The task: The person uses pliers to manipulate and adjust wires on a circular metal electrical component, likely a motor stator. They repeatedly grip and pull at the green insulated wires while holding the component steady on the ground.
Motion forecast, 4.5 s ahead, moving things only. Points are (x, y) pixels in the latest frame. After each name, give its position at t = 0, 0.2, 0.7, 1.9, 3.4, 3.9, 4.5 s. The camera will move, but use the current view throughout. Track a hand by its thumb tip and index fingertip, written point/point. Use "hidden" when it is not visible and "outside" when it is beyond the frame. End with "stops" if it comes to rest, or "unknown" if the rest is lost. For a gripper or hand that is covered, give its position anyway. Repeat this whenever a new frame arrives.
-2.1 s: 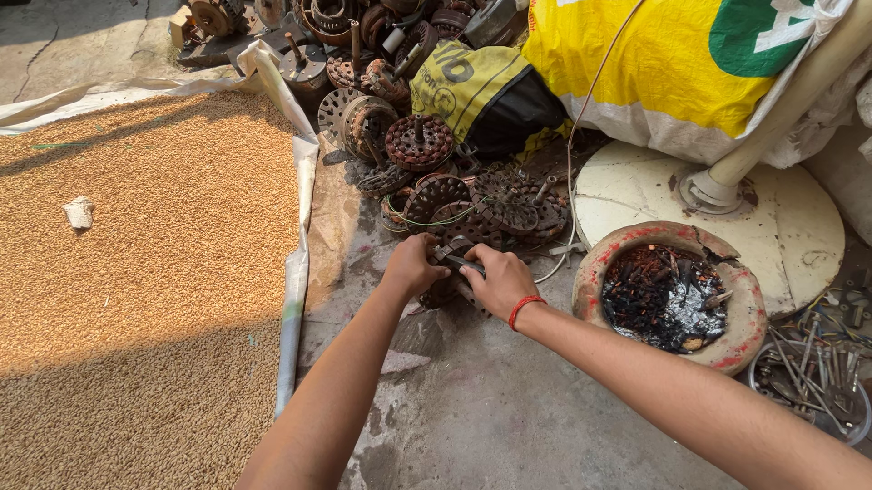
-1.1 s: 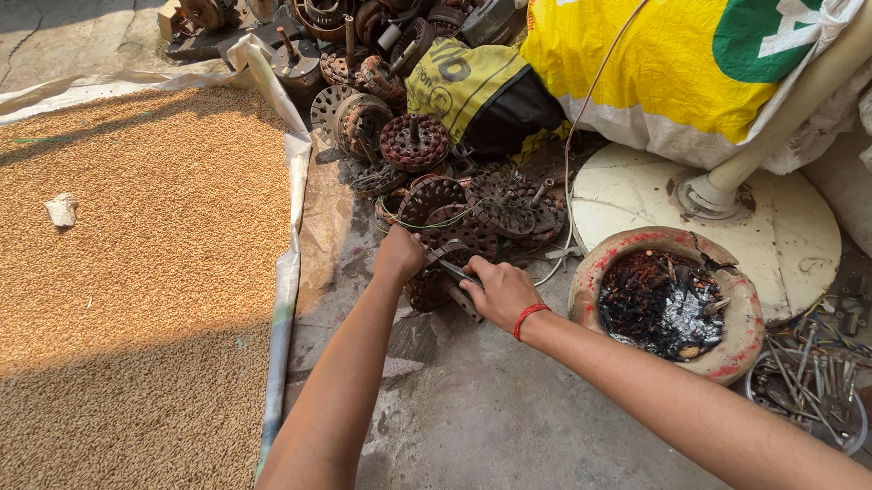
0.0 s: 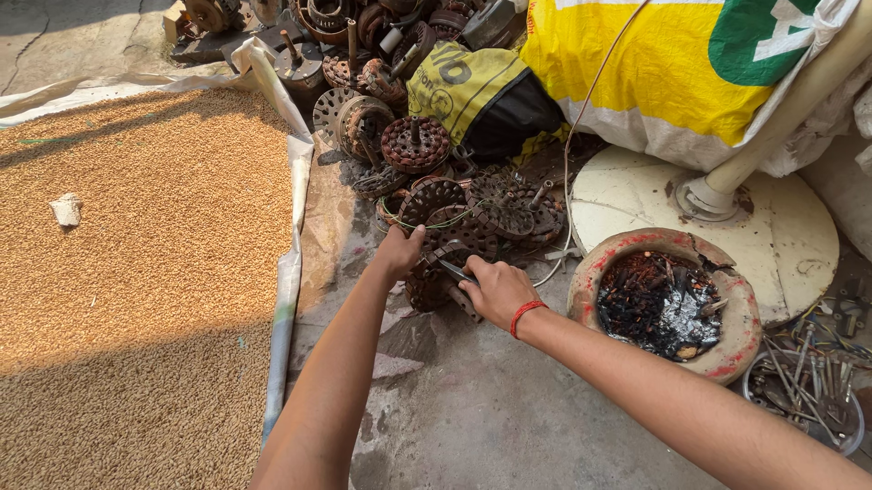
metal pliers: (454, 269) (453, 269) (459, 269) (470, 253) stops
left hand: (425, 228)/(412, 246) (440, 277)/(415, 259) (431, 291)/(415, 276) (437, 277)/(428, 256) stops
right hand: (462, 283)/(471, 275) (463, 281)/(471, 272) (466, 281)/(474, 272) (485, 263)/(493, 255) (474, 266)/(482, 261) stops

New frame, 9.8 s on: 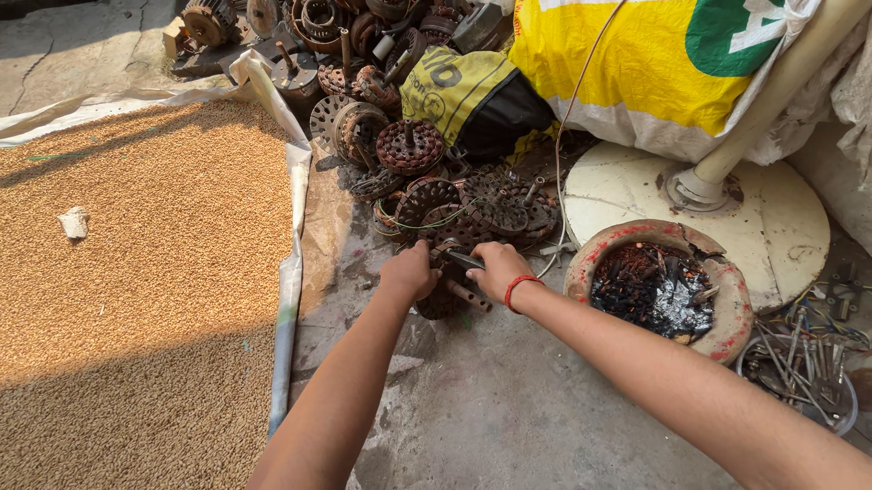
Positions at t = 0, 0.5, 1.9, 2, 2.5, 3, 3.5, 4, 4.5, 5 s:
metal pliers: (462, 260) (456, 264) (458, 265) (458, 265) (454, 263) (450, 261) (450, 263) (461, 244) (440, 234) (449, 239)
left hand: (439, 276)/(422, 255) (435, 273)/(415, 251) (436, 273)/(415, 252) (436, 274)/(415, 253) (437, 274)/(416, 253) (436, 274)/(414, 250) (432, 265)/(413, 251) (424, 249)/(418, 255) (430, 250)/(430, 257) (434, 250)/(436, 258)
right hand: (469, 271)/(473, 257) (463, 272)/(464, 262) (462, 274)/(466, 266) (462, 274)/(465, 264) (458, 272)/(462, 265) (452, 266)/(459, 261) (452, 271)/(457, 264) (463, 250)/(467, 243) (445, 240)/(451, 234) (457, 247)/(461, 239)

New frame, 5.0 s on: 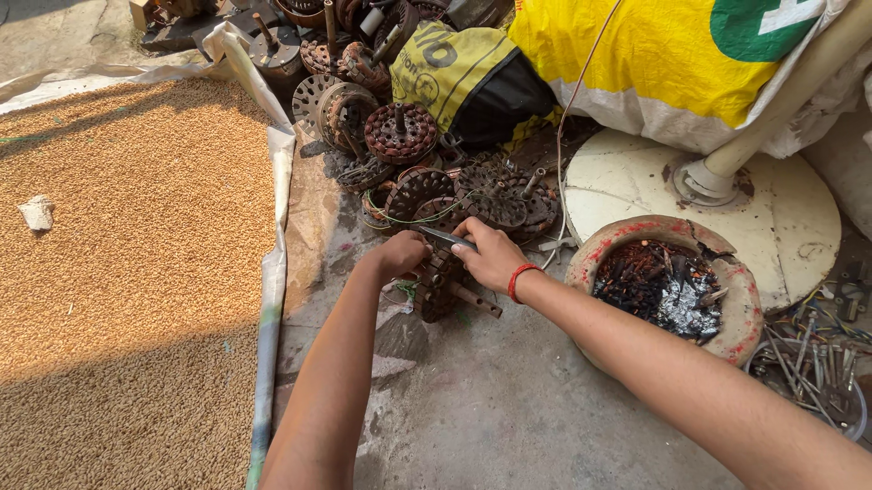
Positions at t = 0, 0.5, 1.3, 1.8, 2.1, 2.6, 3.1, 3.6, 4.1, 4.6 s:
metal pliers: (447, 238) (447, 249) (455, 250) (474, 234) (468, 256) (460, 258) (454, 258) stops
left hand: (430, 247)/(432, 255) (415, 236)/(413, 232) (439, 300)/(424, 275) (439, 284)/(424, 263) (429, 278)/(413, 260) (432, 279)/(415, 262) (432, 279)/(414, 263) (433, 279)/(415, 263) (433, 280)/(417, 262) (425, 279)/(408, 261)
right hand: (456, 247)/(460, 239) (459, 259)/(461, 246) (466, 259)/(467, 250) (480, 245)/(483, 235) (478, 265)/(481, 261) (468, 263)/(471, 259) (465, 261)/(469, 260) (463, 262)/(465, 264) (452, 261)/(462, 260) (463, 265)/(470, 261)

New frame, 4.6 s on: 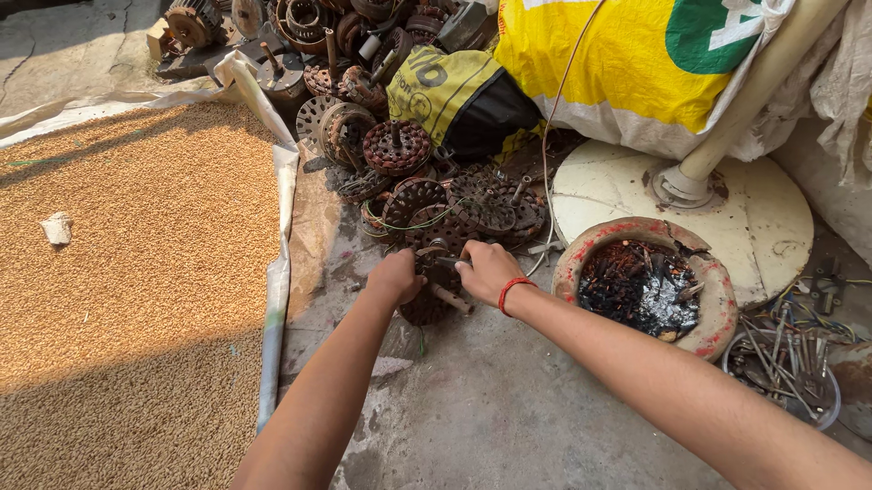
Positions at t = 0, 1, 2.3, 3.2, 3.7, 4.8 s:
rusty motor stator with shaft and green wires: (431, 286) (435, 286) (435, 285) (440, 291) (439, 293) (446, 299)
left hand: (424, 282)/(409, 265) (437, 269)/(412, 266) (436, 266)/(414, 264) (441, 249)/(440, 260) (444, 250)/(441, 263) (436, 267)/(433, 273)
right hand: (459, 265)/(466, 262) (454, 262)/(461, 265) (456, 261)/(464, 261) (436, 271)/(455, 254) (438, 275)/(459, 251) (438, 286)/(446, 258)

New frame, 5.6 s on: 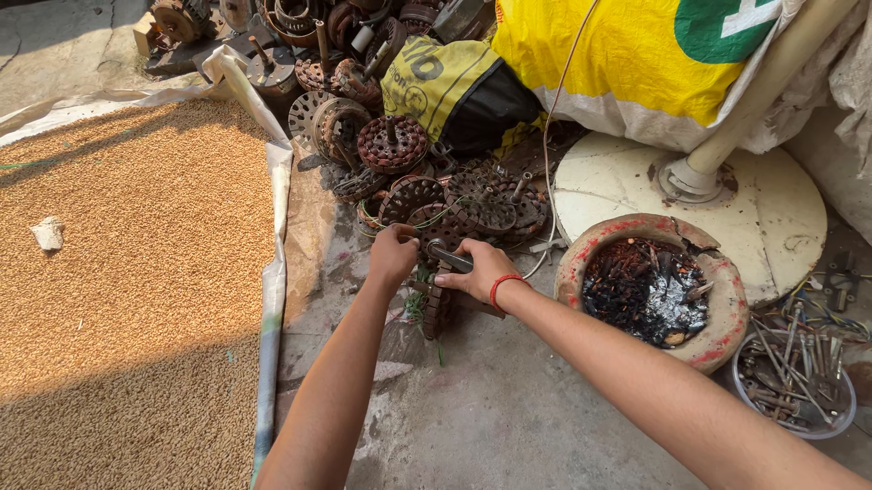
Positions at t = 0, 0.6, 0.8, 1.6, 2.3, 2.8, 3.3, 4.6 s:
metal pliers: (451, 259) (458, 258) (458, 256) (471, 248) (468, 282) (467, 288) (467, 291) (471, 295)
left hand: (415, 242)/(411, 233) (446, 263)/(445, 266) (438, 258)/(435, 262) (452, 282)/(442, 263) (428, 265)/(410, 256) (426, 265)/(406, 252) (419, 263)/(407, 254) (422, 253)/(420, 263)
right hand: (436, 284)/(459, 264) (444, 282)/(467, 262) (444, 281)/(467, 258) (475, 249)/(481, 256) (462, 296)/(479, 289) (464, 306)/(479, 299) (464, 307)/(480, 300) (470, 311)/(486, 302)

